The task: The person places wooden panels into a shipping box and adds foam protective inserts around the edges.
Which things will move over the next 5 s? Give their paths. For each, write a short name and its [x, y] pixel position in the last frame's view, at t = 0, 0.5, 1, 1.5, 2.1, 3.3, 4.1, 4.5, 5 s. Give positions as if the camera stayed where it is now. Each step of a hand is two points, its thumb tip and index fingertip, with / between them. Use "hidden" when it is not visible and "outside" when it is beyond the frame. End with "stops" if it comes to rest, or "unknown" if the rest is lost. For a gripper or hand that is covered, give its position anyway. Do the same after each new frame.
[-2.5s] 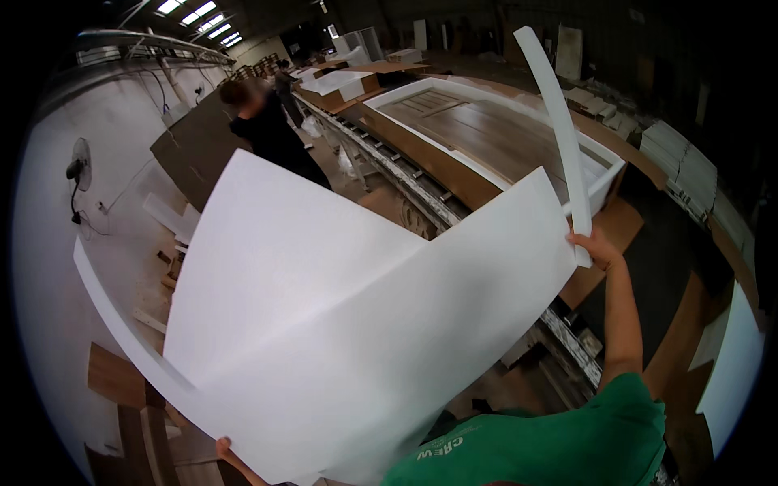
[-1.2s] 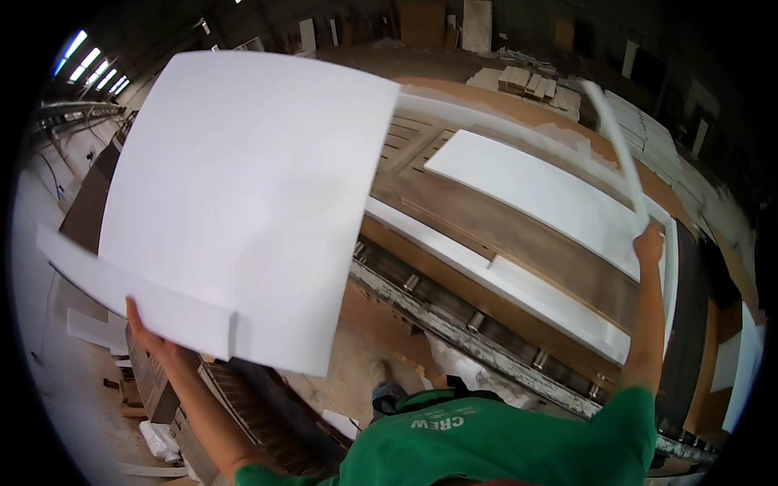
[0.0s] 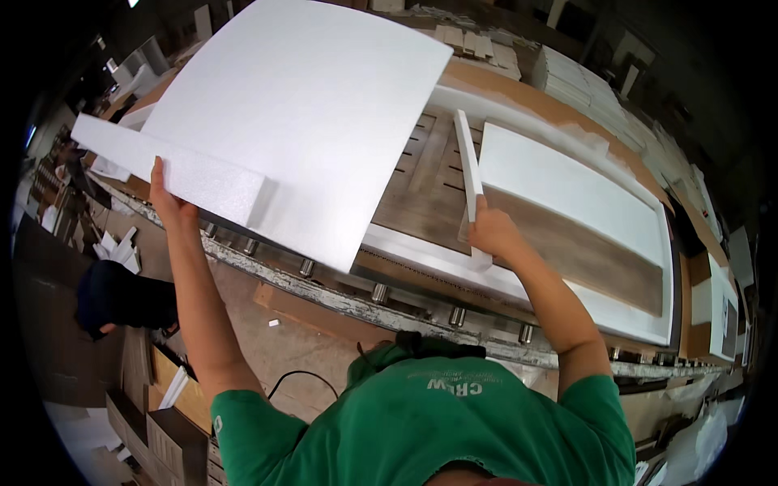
large white foam sheet: [304, 134] [316, 105] [353, 113] [346, 112] [365, 129] [374, 168] [432, 177] [433, 175] [441, 175]
narrow white foam strip: [472, 180] [480, 176] [494, 195] [530, 203] stops
long flat white foam strip: [164, 168] [188, 124] [227, 113] [254, 113] [378, 48] [617, 165] [628, 181] stops
left hand: [159, 161]/[171, 152] [187, 119]/[198, 112] [222, 105]/[240, 98] [245, 106]/[247, 105] [284, 125]/[273, 125] [303, 72]/[306, 74] [416, 153]/[419, 126] [463, 191]/[472, 161] [530, 214]/[531, 182]
right hand: [471, 226]/[480, 200] [469, 212]/[485, 191] [482, 229]/[495, 205] [380, 179]/[405, 134] [415, 161]/[437, 129] [574, 235]/[574, 228] [587, 247]/[589, 241] [585, 245]/[590, 237] [587, 265]/[597, 257]

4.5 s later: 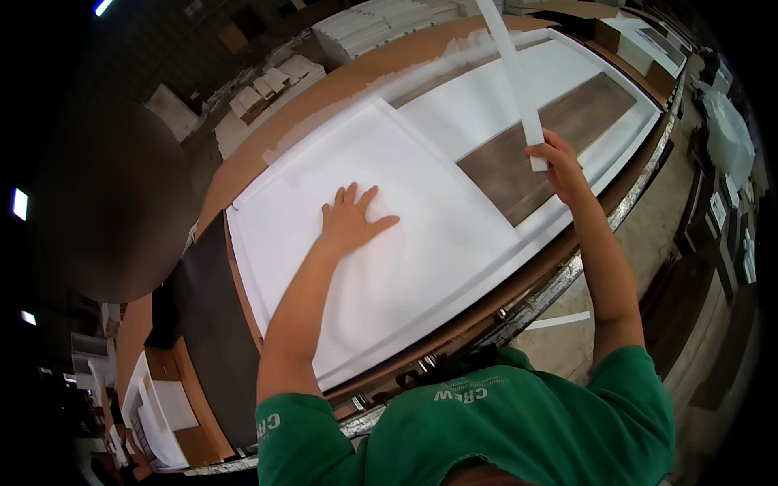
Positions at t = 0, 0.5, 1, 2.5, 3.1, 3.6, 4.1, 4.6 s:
large white foam sheet: [359, 237] [363, 227] [371, 217] [371, 217] [371, 217] [371, 217] [371, 217] hidden
long flat white foam strip: [513, 67] [534, 65] [572, 140] [608, 162] [615, 147] [615, 144] [628, 133] [628, 133]
left hand: [393, 220]/[370, 187] [457, 168]/[428, 142] [365, 206]/[367, 202] [504, 229]/[499, 209] [519, 209]/[509, 209] [517, 140]/[503, 125] [532, 99]/[511, 89] unknown
right hand: [531, 149]/[524, 135] [548, 161]/[545, 142] [635, 115]/[621, 98] [618, 120]/[615, 108] [617, 117]/[622, 115] [629, 129]/[632, 118] [617, 129]/[614, 115] [632, 103]/[633, 98]

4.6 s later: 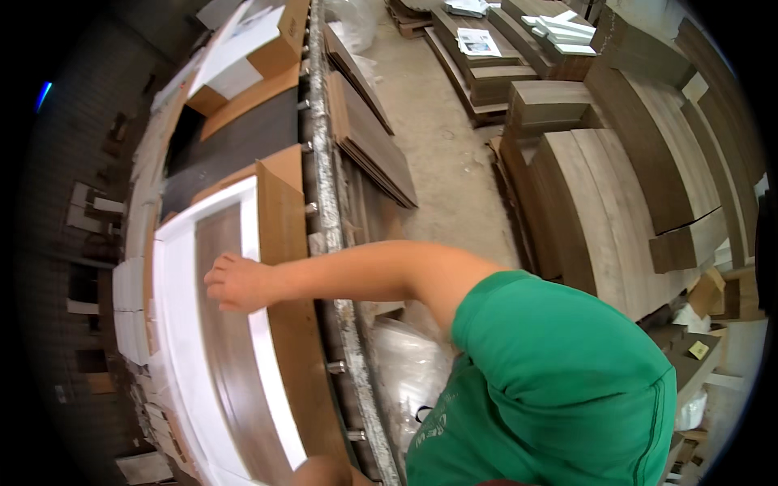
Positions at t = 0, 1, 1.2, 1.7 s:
left hand: outside outside outside [417, 65]/[417, 66]
right hand: [231, 304]/[224, 293] [484, 105]/[483, 102] [508, 89]/[509, 90] [548, 92]/[549, 93]

